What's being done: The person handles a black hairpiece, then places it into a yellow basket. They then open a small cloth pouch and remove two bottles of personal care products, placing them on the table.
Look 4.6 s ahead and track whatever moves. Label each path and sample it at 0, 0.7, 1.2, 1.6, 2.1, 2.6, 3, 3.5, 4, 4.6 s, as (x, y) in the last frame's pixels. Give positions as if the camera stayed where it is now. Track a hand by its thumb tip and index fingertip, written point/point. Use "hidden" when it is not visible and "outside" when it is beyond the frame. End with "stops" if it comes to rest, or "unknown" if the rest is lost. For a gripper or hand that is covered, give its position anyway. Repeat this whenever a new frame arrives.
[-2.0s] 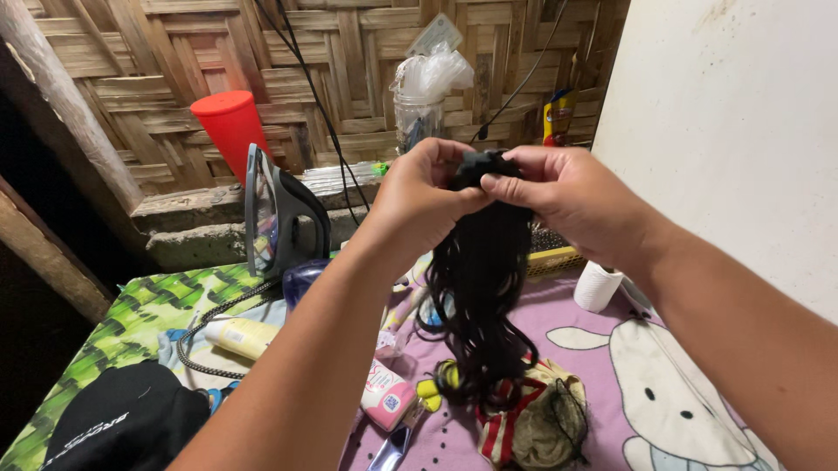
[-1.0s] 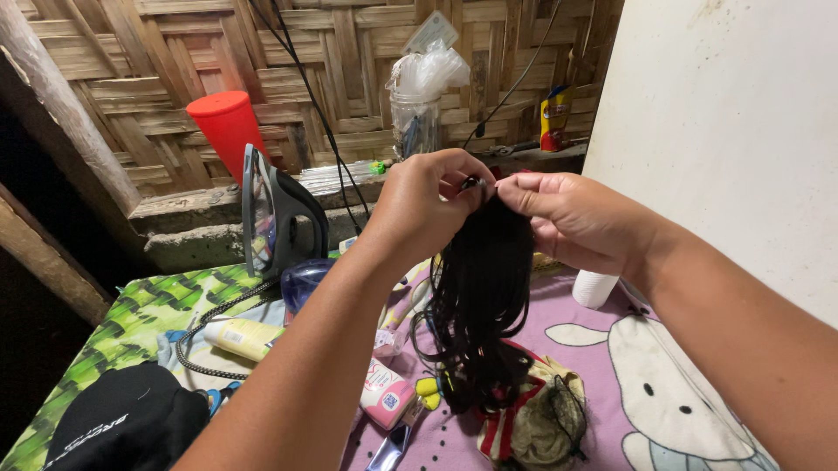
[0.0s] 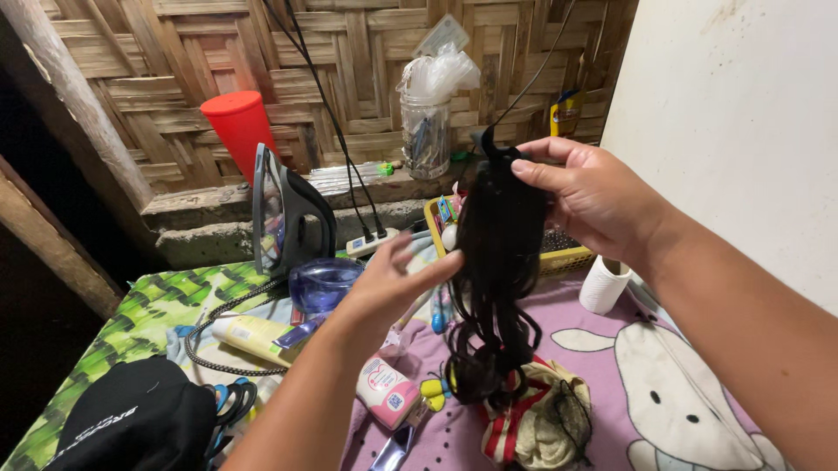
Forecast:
black wavy hairpiece: (498, 268) (526, 256) (540, 254) (547, 244) (547, 276) (483, 236) (509, 262) (471, 254) (470, 269) (482, 263)
left hand: (457, 257)/(409, 232) (513, 317)/(494, 347) (479, 365)/(455, 380) (440, 367)/(421, 383) (383, 375)/(375, 390) (529, 256)/(508, 239) (497, 306)/(503, 313) (451, 248)/(466, 246) (442, 217)/(469, 210) (476, 198)/(500, 197)
right hand: (520, 164)/(507, 158) (613, 134)/(598, 125) (644, 149)/(631, 143) (652, 141)/(640, 133) (611, 172)/(609, 164) (507, 148)/(503, 135) (578, 162)/(574, 154) (564, 260)/(551, 264) (533, 287)/(516, 292) (463, 325)/(455, 260)

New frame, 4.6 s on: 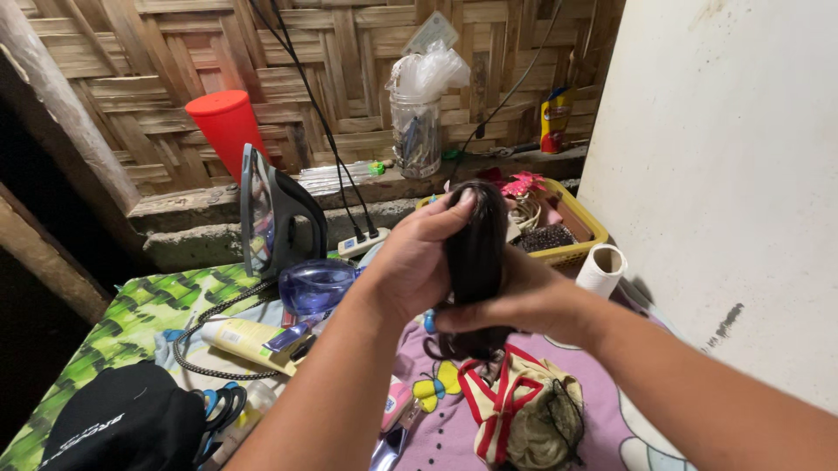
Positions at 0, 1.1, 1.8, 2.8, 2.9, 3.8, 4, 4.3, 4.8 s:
black wavy hairpiece: (477, 262) (492, 317) (501, 325) (603, 334) (614, 344) (675, 347) (675, 340) (619, 342) (588, 346)
thin black hair net: (551, 421) (551, 421) (551, 421) (551, 421) (551, 421) (578, 423) (569, 416) (553, 399) (517, 346)
left hand: (470, 196)/(494, 194) (435, 302)/(466, 300) (487, 314)/(528, 311) (572, 324)/(572, 312) (587, 326)/(588, 315) (552, 414)/(559, 412) (542, 399)/(541, 392) (530, 389)/(537, 383) (492, 322)/(523, 305)
right hand: (457, 324)/(449, 258) (495, 312)/(467, 288) (488, 304)/(481, 294) (607, 328)/(590, 323) (616, 336)/(598, 332) (697, 350)/(681, 339) (697, 344)/(676, 328) (636, 338)/(623, 326) (617, 343)/(594, 339)

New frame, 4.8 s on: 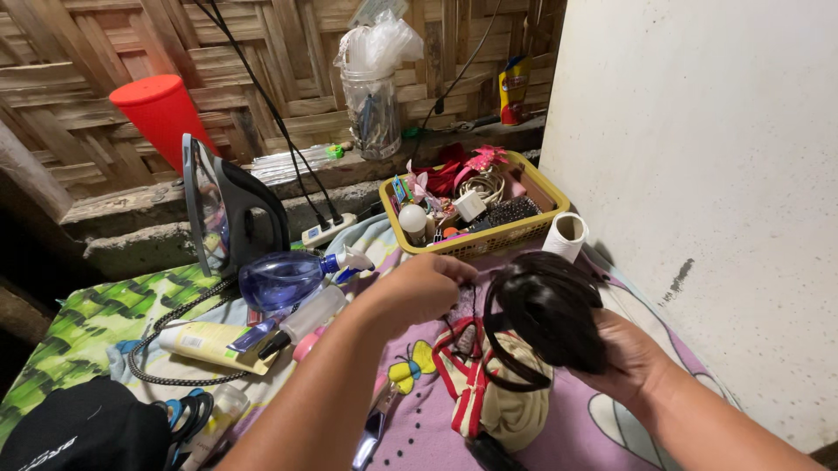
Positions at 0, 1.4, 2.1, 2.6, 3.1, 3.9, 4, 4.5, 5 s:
black wavy hairpiece: (546, 311) (475, 336) (482, 293) (507, 341) (476, 302) (463, 356) (459, 351) (447, 336) (442, 326)
thin black hair net: (471, 321) (419, 306) (407, 282) hidden hidden (502, 340) (497, 346) (477, 295) hidden
left hand: (451, 298)/(480, 279) (402, 307)/(458, 276) (373, 305)/(376, 287) (471, 343)/(479, 252) (494, 422)/(503, 392) (439, 307)/(476, 320) (433, 313)/(465, 316) (416, 320)/(445, 312) (435, 300)/(425, 287)
right hand: (572, 306)/(551, 304) (475, 322)/(444, 319) (485, 280)/(470, 280) (472, 315)/(459, 312) (497, 289)/(490, 284) (451, 327)/(440, 300) (464, 309)/(447, 285) (540, 217)/(503, 234) (494, 256)/(514, 227)

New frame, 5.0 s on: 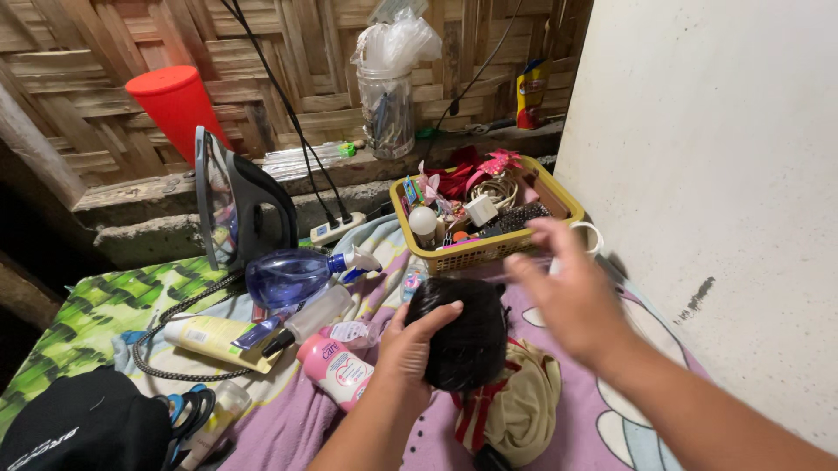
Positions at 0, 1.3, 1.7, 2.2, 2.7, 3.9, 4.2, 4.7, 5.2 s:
black wavy hairpiece: (461, 334) (486, 295) (465, 296) (494, 310) (505, 301) (520, 286) (524, 283) (537, 156) (512, 105)
left hand: (456, 307)/(445, 292) (424, 265)/(476, 263) (411, 267)/(441, 265) (453, 261)/(475, 280) (438, 275)/(439, 306) (498, 273)/(500, 280) (500, 266)/(467, 279) (488, 192)/(477, 199) (502, 171)/(498, 158)
right hand: (518, 265)/(540, 236) (493, 285)/(470, 282) (509, 297)/(502, 318) (502, 272)/(471, 281) (522, 277)/(503, 278) (541, 258)/(500, 279) (535, 261)/(516, 267) (549, 136)/(537, 146) (514, 98)/(526, 94)

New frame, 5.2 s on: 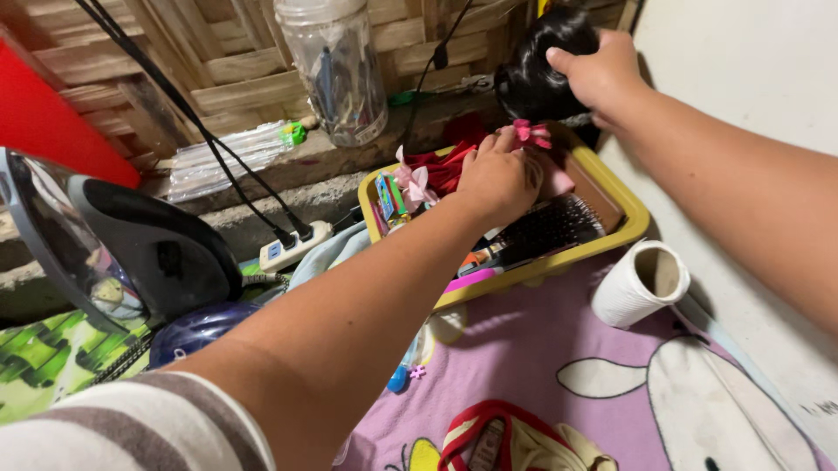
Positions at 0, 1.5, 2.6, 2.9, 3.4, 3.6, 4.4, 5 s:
black wavy hairpiece: (543, 68) (527, 124) (460, 106) (456, 142) (436, 129) (405, 141) (488, 220) (424, 248)
left hand: (527, 183)/(520, 158) (521, 198)/(517, 175) (409, 118)/(380, 122) (461, 197)/(442, 114) (421, 113)/(408, 104) (370, 84)/(399, 107) (468, 201)/(450, 190) (373, 220)/(399, 214)
right hand: (548, 56)/(566, 47) (549, 113)/(576, 103) (472, 93)/(461, 94) (459, 134)/(456, 133) (434, 99)/(423, 104) (397, 105)/(383, 109) (513, 153)/(482, 166) (447, 207)/(423, 212)

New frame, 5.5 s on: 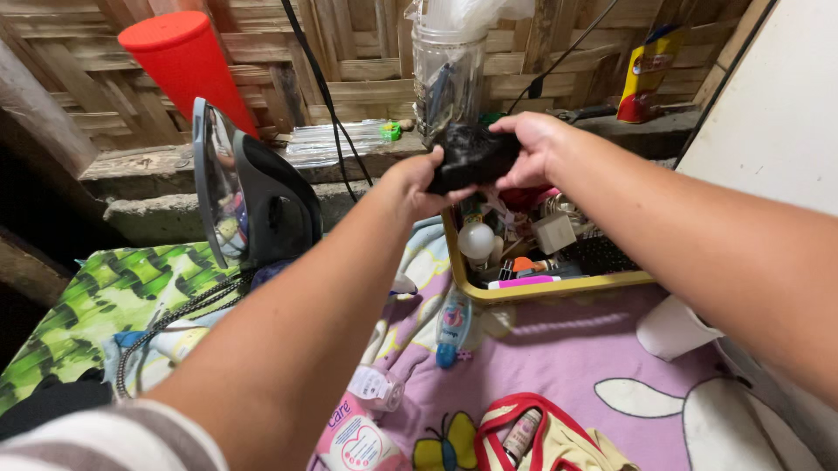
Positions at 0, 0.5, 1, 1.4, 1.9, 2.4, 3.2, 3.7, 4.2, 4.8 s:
black wavy hairpiece: (471, 157) (419, 167) (458, 155) (453, 164) (473, 157) (487, 189) hidden hidden hidden hidden
cream cloth pouch with red trim: (550, 438) (550, 438) (550, 438) (550, 438) (550, 438) (550, 438) (550, 438) (537, 452) (591, 464) outside
left hand: (439, 149)/(457, 157) (394, 171)/(404, 176) (448, 156)/(443, 167) (453, 154)/(437, 163) (480, 180)/(450, 154) (464, 223)/(443, 188) (391, 469)/(397, 450) outside outside outside
right hand: (488, 126)/(475, 141) (466, 205)/(487, 166) (475, 191)/(482, 130) (478, 176)/(461, 158) (506, 168)/(504, 133) (587, 290)/(593, 257) outside outside outside/(603, 468) outside

